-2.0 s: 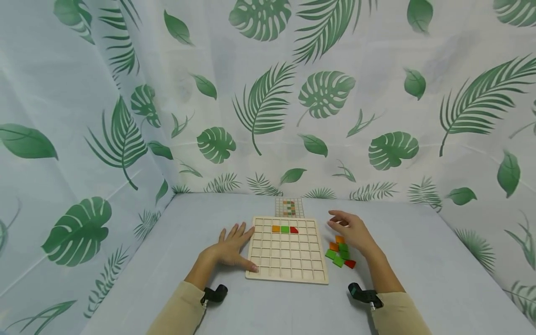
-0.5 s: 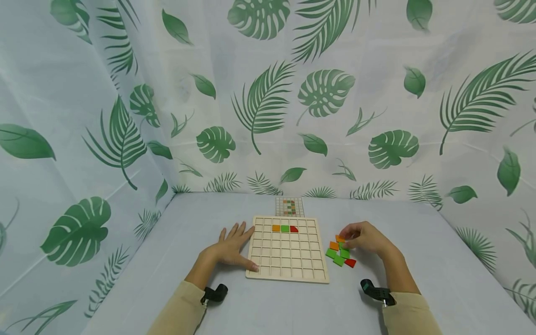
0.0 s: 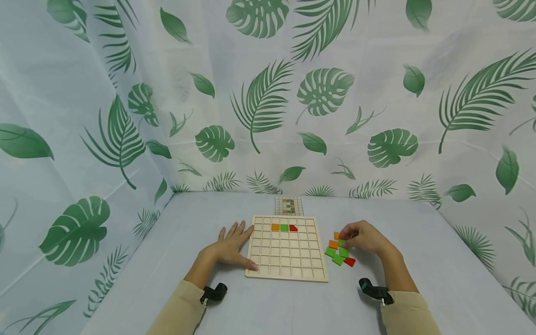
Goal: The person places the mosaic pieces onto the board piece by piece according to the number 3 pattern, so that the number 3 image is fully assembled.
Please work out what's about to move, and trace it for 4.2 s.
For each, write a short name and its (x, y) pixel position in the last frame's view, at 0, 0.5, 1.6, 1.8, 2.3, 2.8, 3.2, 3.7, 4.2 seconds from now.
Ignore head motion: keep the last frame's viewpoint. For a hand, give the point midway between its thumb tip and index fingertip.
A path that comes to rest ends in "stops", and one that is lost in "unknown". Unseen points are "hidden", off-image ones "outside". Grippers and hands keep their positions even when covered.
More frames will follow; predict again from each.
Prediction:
green square mosaic tile: (343, 243) (342, 240) (339, 226) (337, 225) (332, 224) (322, 219) (313, 218) (304, 219) (298, 224)
right hand: (348, 242) (349, 242) (345, 225) (344, 224) (339, 223) (330, 216) (323, 214) (315, 217) (308, 223)

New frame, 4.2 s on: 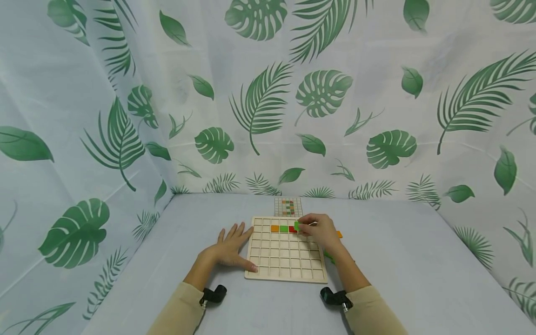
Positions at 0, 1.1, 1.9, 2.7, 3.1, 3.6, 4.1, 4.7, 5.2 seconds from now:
green square mosaic tile: (297, 225) (292, 234) stops
right hand: (307, 224) (301, 232) (301, 236) (301, 237) (302, 235) (310, 226) (326, 220) (336, 220) (341, 225)

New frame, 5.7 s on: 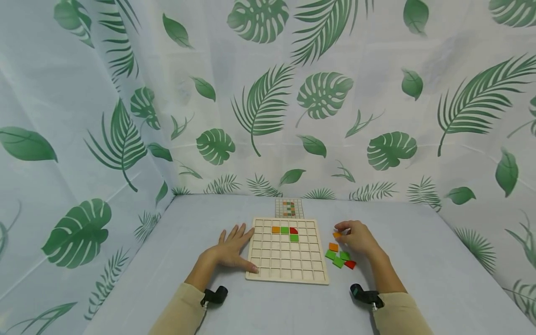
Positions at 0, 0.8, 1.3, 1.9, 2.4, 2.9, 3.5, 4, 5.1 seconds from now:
orange square mosaic tile: (338, 235) (339, 235) (339, 229) (331, 222) (325, 220) (316, 220) (302, 230) (300, 233) (298, 241)
right hand: (343, 234) (344, 235) (344, 226) (337, 219) (332, 217) (322, 218) (310, 228) (307, 230) (305, 240)

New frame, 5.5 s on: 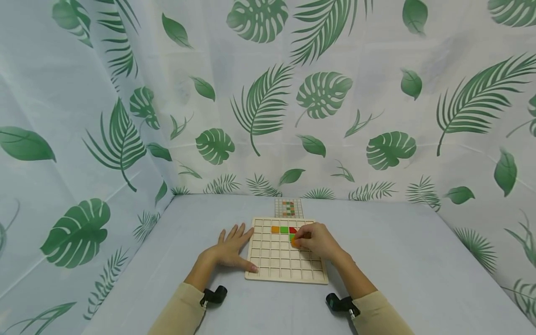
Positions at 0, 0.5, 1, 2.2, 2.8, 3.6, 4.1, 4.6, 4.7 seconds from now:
right hand: (303, 241) (302, 244) (303, 245) (302, 245) (317, 228) (329, 232) (334, 247) (337, 254) (336, 253)

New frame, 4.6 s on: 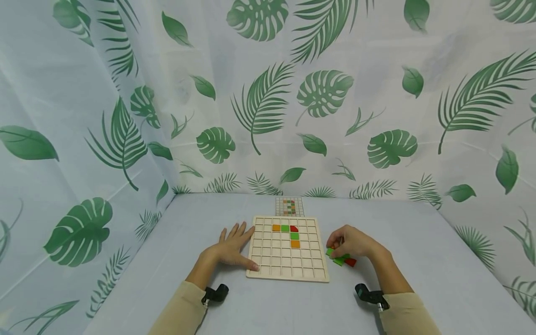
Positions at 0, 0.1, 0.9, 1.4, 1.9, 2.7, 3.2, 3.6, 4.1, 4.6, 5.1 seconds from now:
green square mosaic tile: (330, 251) (330, 250) (329, 248) (325, 240) (320, 227) (305, 217) (297, 219) (294, 225) (288, 232) (287, 237) (285, 242)
right hand: (338, 252) (337, 251) (337, 250) (333, 240) (327, 225) (313, 214) (305, 217) (302, 222) (298, 230) (296, 235) (293, 239)

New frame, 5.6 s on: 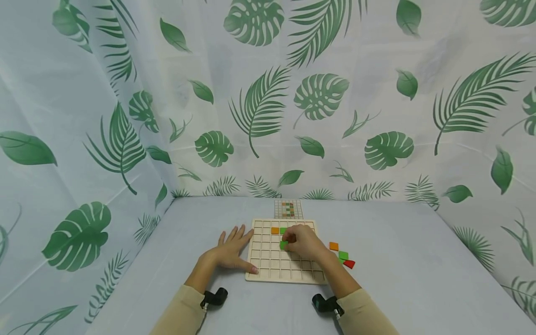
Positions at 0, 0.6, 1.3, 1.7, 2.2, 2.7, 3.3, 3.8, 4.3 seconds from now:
right hand: (292, 245) (292, 245) (292, 246) (293, 238) (308, 228) (324, 226) (340, 233) (345, 248) (349, 253)

